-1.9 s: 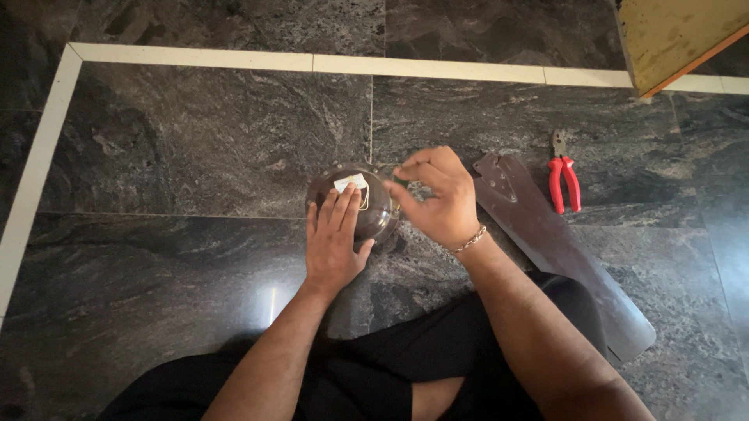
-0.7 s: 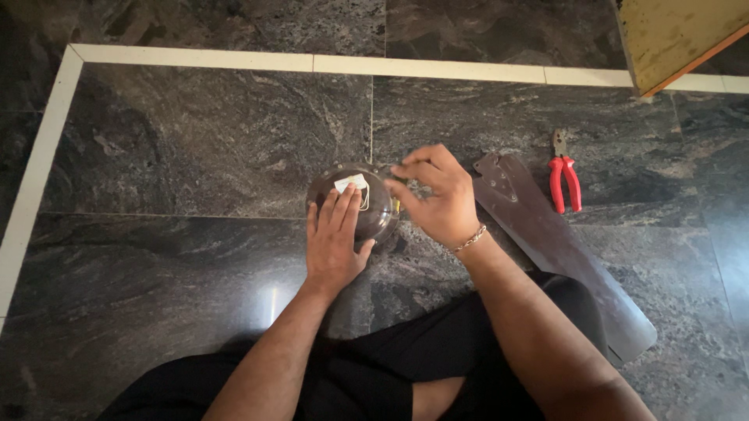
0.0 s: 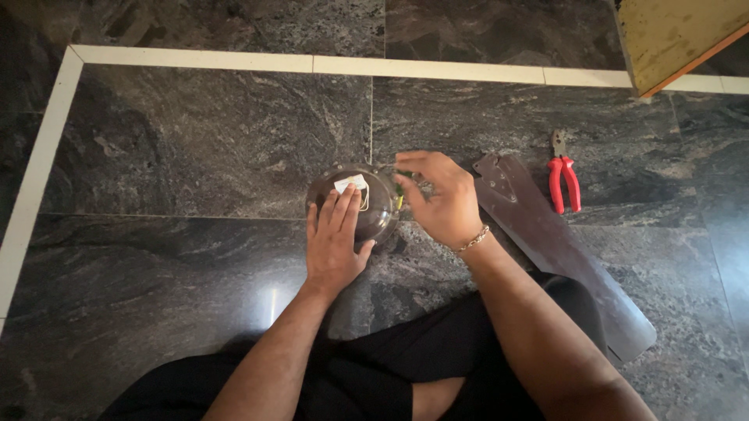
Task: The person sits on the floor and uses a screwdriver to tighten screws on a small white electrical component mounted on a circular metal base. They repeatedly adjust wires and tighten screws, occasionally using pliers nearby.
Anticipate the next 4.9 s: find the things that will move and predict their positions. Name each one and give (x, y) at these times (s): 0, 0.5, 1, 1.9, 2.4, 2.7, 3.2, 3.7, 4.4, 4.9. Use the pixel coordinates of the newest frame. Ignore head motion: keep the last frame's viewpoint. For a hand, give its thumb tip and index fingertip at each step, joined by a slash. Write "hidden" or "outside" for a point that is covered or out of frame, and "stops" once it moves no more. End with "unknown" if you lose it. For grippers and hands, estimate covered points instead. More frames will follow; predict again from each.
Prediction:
green-handled screwdriver with yellow shaft: (401, 191) (418, 204) (414, 228) (410, 232) (410, 232) (410, 232) (410, 232) (410, 232) (417, 151) (403, 158)
right hand: (398, 177)/(401, 166) (416, 172)/(412, 162) (406, 190)/(405, 184) (400, 211)/(404, 210) (411, 196)/(407, 187) (413, 192)/(411, 183) (426, 197)/(426, 196) (416, 197)/(421, 196) (425, 149)/(447, 102) (408, 158)/(418, 116)

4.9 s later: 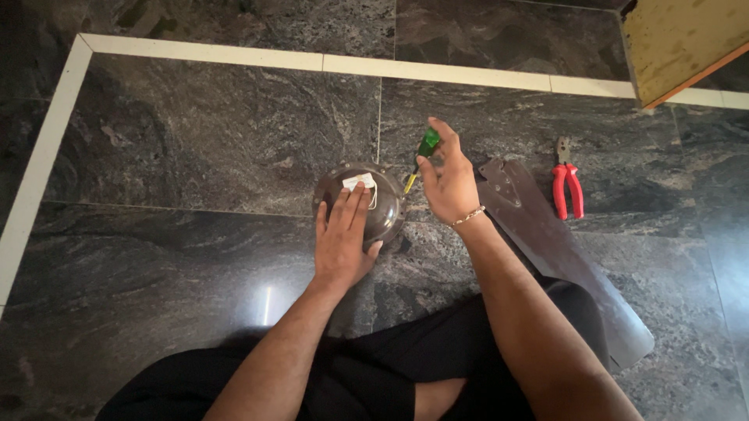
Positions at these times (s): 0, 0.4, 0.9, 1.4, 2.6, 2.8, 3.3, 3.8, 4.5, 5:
green-handled screwdriver with yellow shaft: (421, 157) (416, 161) (412, 169) (414, 176) (411, 178) (411, 180) (412, 174) (410, 176) (414, 170) (415, 177)
right hand: (421, 159)/(433, 117) (412, 162)/(422, 128) (406, 162)/(411, 147) (415, 155)/(418, 137) (402, 168)/(409, 152) (411, 164)/(408, 149) (410, 161)/(415, 145) (408, 163)/(412, 146) (413, 161)/(423, 141) (410, 163)/(425, 147)

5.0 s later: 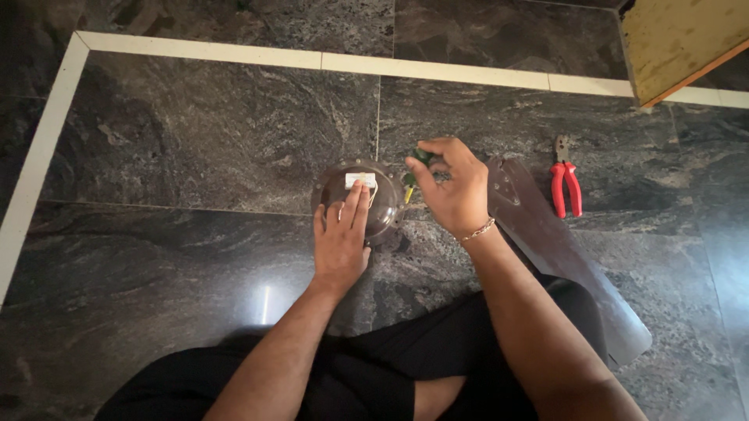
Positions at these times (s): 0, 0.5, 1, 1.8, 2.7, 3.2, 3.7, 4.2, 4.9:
right hand: (408, 160)/(423, 145) (405, 161)/(424, 150) (405, 161)/(424, 150) (404, 164)/(424, 151) (402, 178)/(417, 168) (400, 178)/(416, 170) (402, 176)/(417, 164) stops

